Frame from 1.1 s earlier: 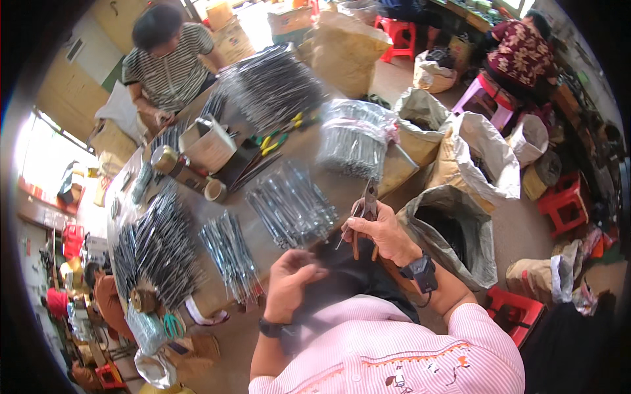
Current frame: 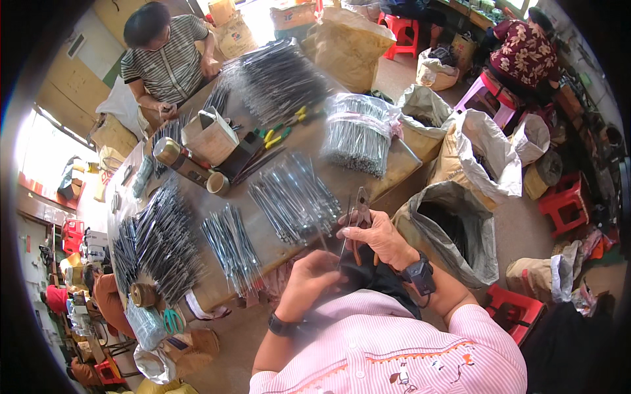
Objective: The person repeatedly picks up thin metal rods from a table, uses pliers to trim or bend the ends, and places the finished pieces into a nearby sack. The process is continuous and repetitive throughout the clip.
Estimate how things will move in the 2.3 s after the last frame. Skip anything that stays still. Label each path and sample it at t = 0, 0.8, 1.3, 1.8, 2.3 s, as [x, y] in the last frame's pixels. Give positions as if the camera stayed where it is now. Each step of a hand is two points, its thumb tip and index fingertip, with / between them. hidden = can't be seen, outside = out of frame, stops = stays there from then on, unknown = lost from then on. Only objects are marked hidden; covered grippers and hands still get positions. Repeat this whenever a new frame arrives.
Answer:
brown-handled pliers: [362, 220] [370, 230] [362, 249] [362, 250] [338, 238]
thin metal rod: [344, 241] [345, 247] [353, 268] [356, 264] [302, 241]
left hand: [339, 274]/[340, 260] [333, 259]/[333, 251] [332, 256]/[334, 243] [332, 255]/[335, 244] [298, 261]/[295, 251]
right hand: [347, 231]/[343, 226] [366, 218]/[354, 228] [376, 269]/[356, 248] [373, 259]/[366, 249] [352, 255]/[341, 242]

